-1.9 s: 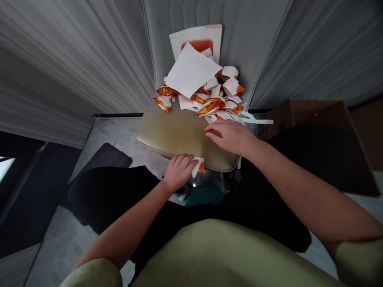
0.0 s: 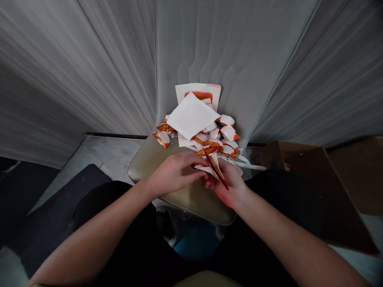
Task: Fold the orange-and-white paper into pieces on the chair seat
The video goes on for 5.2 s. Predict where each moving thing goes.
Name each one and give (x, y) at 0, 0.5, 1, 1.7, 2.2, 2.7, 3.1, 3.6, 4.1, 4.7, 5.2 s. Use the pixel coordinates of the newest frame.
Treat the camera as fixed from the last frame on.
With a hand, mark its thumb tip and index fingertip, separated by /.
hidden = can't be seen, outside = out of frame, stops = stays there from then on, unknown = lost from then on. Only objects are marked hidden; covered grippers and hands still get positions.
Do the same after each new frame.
folded orange-and-white paper: (212, 166) (203, 163) (200, 162) (204, 158) (205, 155) (205, 157) (203, 157) stops
left hand: (206, 174)/(210, 168) (200, 171)/(204, 170) (200, 170)/(206, 164) (201, 163)/(203, 165) (207, 161)/(203, 165) (205, 163)/(202, 166) (205, 161)/(203, 165) (200, 165)/(198, 161) (194, 168)/(198, 164) (192, 164)/(196, 160) (194, 165)/(196, 160)
right hand: (207, 158)/(205, 162) (208, 154)/(203, 153) (203, 160)/(201, 155) (208, 157)/(204, 151) (210, 158)/(203, 150) (206, 158)/(201, 152) (203, 161)/(199, 154) (201, 158)/(200, 152) (202, 157)/(199, 154) stops

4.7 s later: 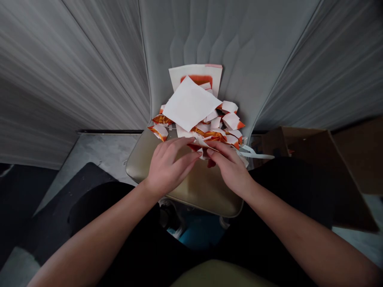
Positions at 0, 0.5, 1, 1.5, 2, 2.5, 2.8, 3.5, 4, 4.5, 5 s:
folded orange-and-white paper: (202, 148) (202, 150) (202, 149) (202, 149) (201, 148) (201, 150) (201, 150) (201, 155) (200, 155) (200, 157) (200, 162)
left hand: (194, 158)/(198, 154) (195, 159)/(198, 153) (191, 153)/(196, 151) (192, 153)/(198, 152) (188, 151)/(193, 148) (191, 153)/(193, 150) (196, 154)/(193, 150) (199, 156)/(198, 156) (198, 153)/(190, 146) (196, 156)/(188, 168) (195, 158)/(194, 162)
right hand: (206, 149)/(199, 146) (205, 153)/(198, 148) (202, 154)/(196, 146) (206, 150)/(207, 160) (206, 151)/(205, 144) (210, 149)/(208, 156) (209, 149)/(208, 157) (200, 156)/(201, 158) (202, 153)/(197, 150) (201, 154)/(200, 155) (203, 157)/(204, 165)

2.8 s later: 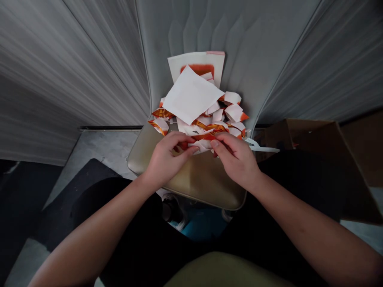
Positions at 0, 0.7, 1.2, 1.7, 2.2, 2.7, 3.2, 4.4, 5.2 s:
folded orange-and-white paper: (202, 143) (202, 147) (202, 148) (201, 149) (202, 154) (201, 157) (196, 148) (190, 139) (215, 149)
left hand: (197, 147)/(195, 142) (201, 148)/(199, 149) (200, 145)/(191, 139) (198, 148)/(189, 161) (197, 150)/(196, 155) (197, 151)/(195, 160) (193, 143)/(192, 148) (188, 135)/(185, 142) (210, 147)/(207, 156)
right hand: (211, 141)/(210, 150) (201, 148)/(203, 151) (204, 146)/(198, 142) (203, 146)/(202, 148) (205, 149)/(206, 158) (203, 153)/(215, 170) (200, 145)/(204, 168) (176, 146)/(181, 164) (214, 150)/(211, 157)

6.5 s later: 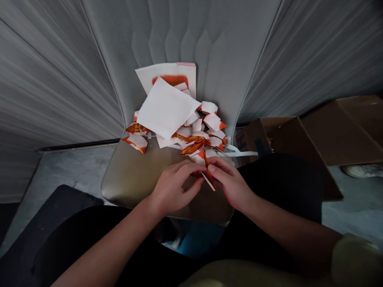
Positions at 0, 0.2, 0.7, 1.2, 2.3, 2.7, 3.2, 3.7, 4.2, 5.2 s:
left hand: (200, 178)/(206, 171) (198, 185)/(206, 177) (200, 182)/(199, 185) (197, 178)/(199, 179) (199, 172)/(199, 168) (199, 175)/(203, 171) (200, 175)/(203, 172) (199, 177)/(201, 174) (197, 174)/(196, 166) (206, 186)/(209, 176)
right hand: (206, 166)/(204, 166) (206, 165)/(205, 166) (205, 172)/(202, 168) (205, 173)/(202, 165) (204, 170)/(204, 164) (206, 167)/(206, 164) (206, 167)/(207, 166) (206, 169)/(207, 168) (204, 171)/(204, 167) (207, 167)/(206, 170)

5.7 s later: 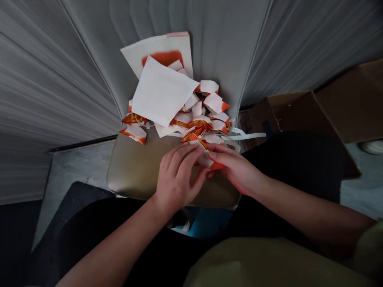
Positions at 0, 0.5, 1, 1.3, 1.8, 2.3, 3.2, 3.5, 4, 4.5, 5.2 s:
folded orange-and-white paper: (205, 156) (204, 159) (198, 154) (198, 159) (200, 159) (200, 162) (201, 162) (198, 161) (200, 165) (203, 169) (205, 164)
left hand: (203, 168)/(205, 153) (195, 166)/(199, 159) (190, 159)/(191, 157) (194, 163)/(195, 161) (194, 162)/(195, 159) (196, 165)/(198, 165) (202, 168)/(200, 158) (193, 162)/(192, 158) (193, 162)/(196, 164) (200, 164)/(202, 165) (204, 166)/(201, 175)
right hand: (206, 152)/(199, 151) (201, 161)/(197, 159) (212, 157)/(211, 147) (212, 154)/(209, 153) (210, 157)/(209, 160) (210, 156)/(208, 159) (209, 158)/(207, 160) (205, 162)/(201, 148) (203, 166)/(199, 164) (205, 164)/(202, 168) (209, 158)/(205, 159)

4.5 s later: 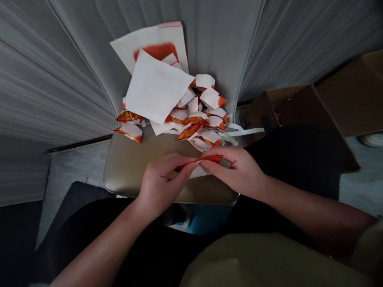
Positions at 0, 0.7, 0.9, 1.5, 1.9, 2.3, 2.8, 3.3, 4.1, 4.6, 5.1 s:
folded orange-and-white paper: (198, 167) (200, 161) (199, 160) (194, 164) (192, 166) (190, 166) (197, 147) (200, 148) (202, 144) stops
left hand: (195, 162)/(198, 162) (199, 163)/(197, 173) (198, 166)/(197, 182) (209, 170)/(207, 169) (208, 166)/(208, 175) (211, 170)/(209, 178) (199, 162)/(196, 149) (205, 164)/(204, 153) (198, 152)/(202, 146) (197, 148)/(203, 148) (192, 150)/(198, 138)
right hand: (200, 161)/(197, 166) (204, 155)/(200, 157) (204, 154)/(201, 157) (200, 156)/(200, 159) (198, 159)/(198, 164) (198, 159)/(199, 166) (201, 144)/(198, 147) (200, 147)/(199, 151) (202, 144)/(203, 151) (200, 144)/(203, 150) (195, 142)/(198, 150)

